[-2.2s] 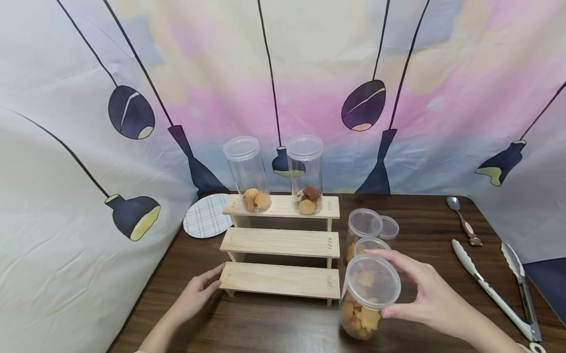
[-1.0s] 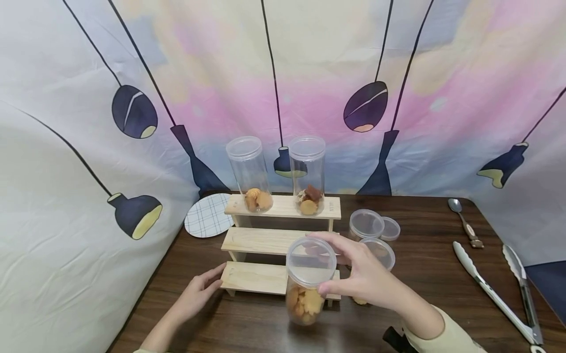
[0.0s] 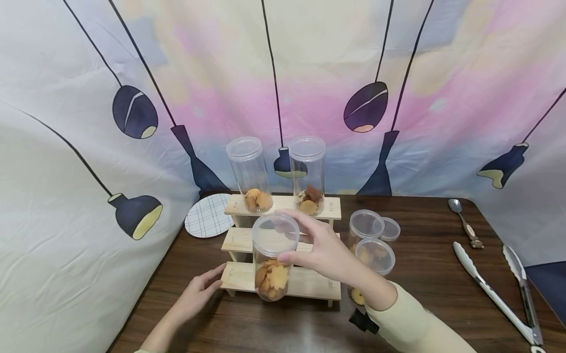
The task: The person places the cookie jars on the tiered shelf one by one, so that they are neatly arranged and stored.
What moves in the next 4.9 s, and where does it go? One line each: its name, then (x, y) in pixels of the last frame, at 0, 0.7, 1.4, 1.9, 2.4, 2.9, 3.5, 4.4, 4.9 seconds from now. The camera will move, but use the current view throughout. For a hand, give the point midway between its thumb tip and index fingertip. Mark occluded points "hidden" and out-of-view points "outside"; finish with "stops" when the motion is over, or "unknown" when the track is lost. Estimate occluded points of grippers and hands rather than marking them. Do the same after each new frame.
clear lidded jar of flower-shaped cookies: (273, 258) (259, 234) (253, 222) (252, 219) stops
right hand: (269, 235) (251, 212) (242, 199) (241, 197) (240, 196) (237, 195) (240, 194) (256, 223) (306, 231)

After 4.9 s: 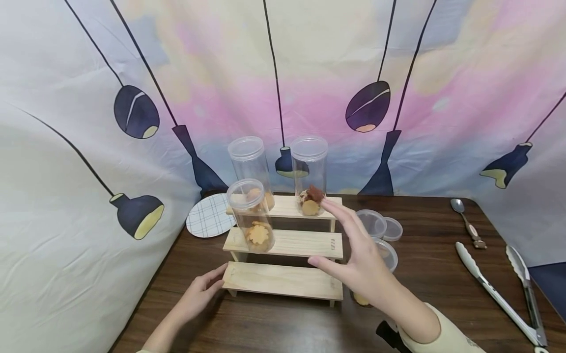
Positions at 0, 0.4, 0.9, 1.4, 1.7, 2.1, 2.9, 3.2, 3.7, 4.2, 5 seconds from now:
clear lidded jar of mixed ring cookies: (373, 271) (373, 271) (373, 271) (373, 271) (373, 271) (373, 272) (372, 272) (372, 268) (366, 266) (353, 263) (330, 255)
right hand: (309, 231) (338, 244) (365, 251) (373, 256) (370, 257) (371, 257) (372, 254) (371, 251) (364, 247) (350, 245) (323, 236)

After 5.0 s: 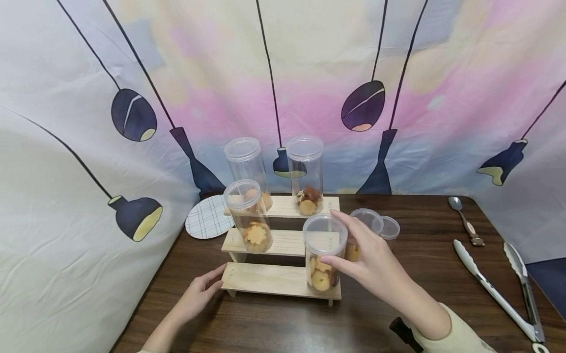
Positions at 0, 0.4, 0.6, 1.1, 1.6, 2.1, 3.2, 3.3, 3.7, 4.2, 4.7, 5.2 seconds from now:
clear lidded jar of mixed ring cookies: (324, 253) (314, 245) (312, 239) (309, 225) (307, 219) stops
right hand: (319, 235) (310, 228) (307, 221) (301, 204) (300, 198) (299, 197) (303, 197) (305, 197) (316, 207) (341, 210) (358, 215) (361, 221)

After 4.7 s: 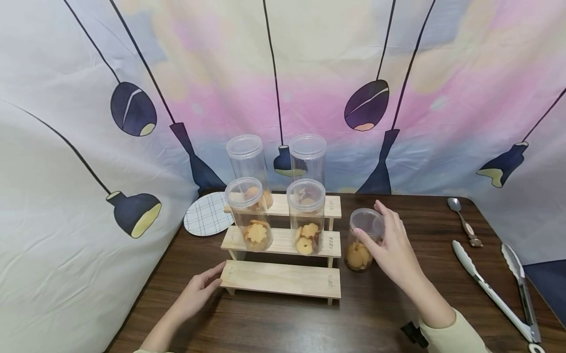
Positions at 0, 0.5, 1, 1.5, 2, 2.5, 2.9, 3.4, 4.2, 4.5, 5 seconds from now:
clear lidded jar of round cookies: (363, 239) (363, 239) (363, 240) (364, 239) (368, 241) (372, 245) (371, 250) (361, 255) (333, 258) (325, 259) (312, 260)
right hand: (360, 215) (362, 221) (363, 223) (364, 223) (367, 224) (371, 227) (371, 232) (360, 237) (328, 243) (317, 244) (303, 246)

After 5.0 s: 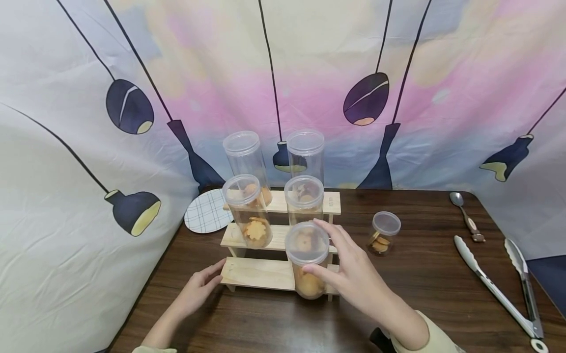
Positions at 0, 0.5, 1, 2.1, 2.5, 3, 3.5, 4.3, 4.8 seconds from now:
clear lidded jar of round cookies: (308, 260) (291, 261) (273, 260) (249, 257) stops
right hand: (301, 244) (283, 245) (262, 246) (236, 243) (232, 245) (232, 243) (230, 241) (237, 241) (256, 266)

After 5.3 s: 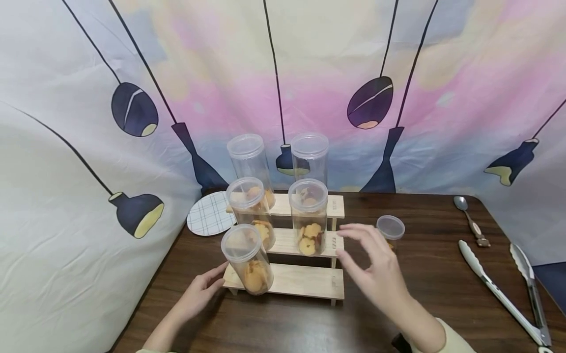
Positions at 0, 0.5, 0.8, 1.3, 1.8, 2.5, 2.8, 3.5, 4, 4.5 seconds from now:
small clear lidded cookie jar: (388, 235) (388, 235) (388, 235) (386, 237) (386, 238) (390, 237) (389, 238) (378, 244) (356, 254) (335, 265)
right hand: (331, 242) (378, 223) (388, 222) (386, 227) (383, 229) (388, 229) (387, 230) (377, 237) (354, 249) (331, 258)

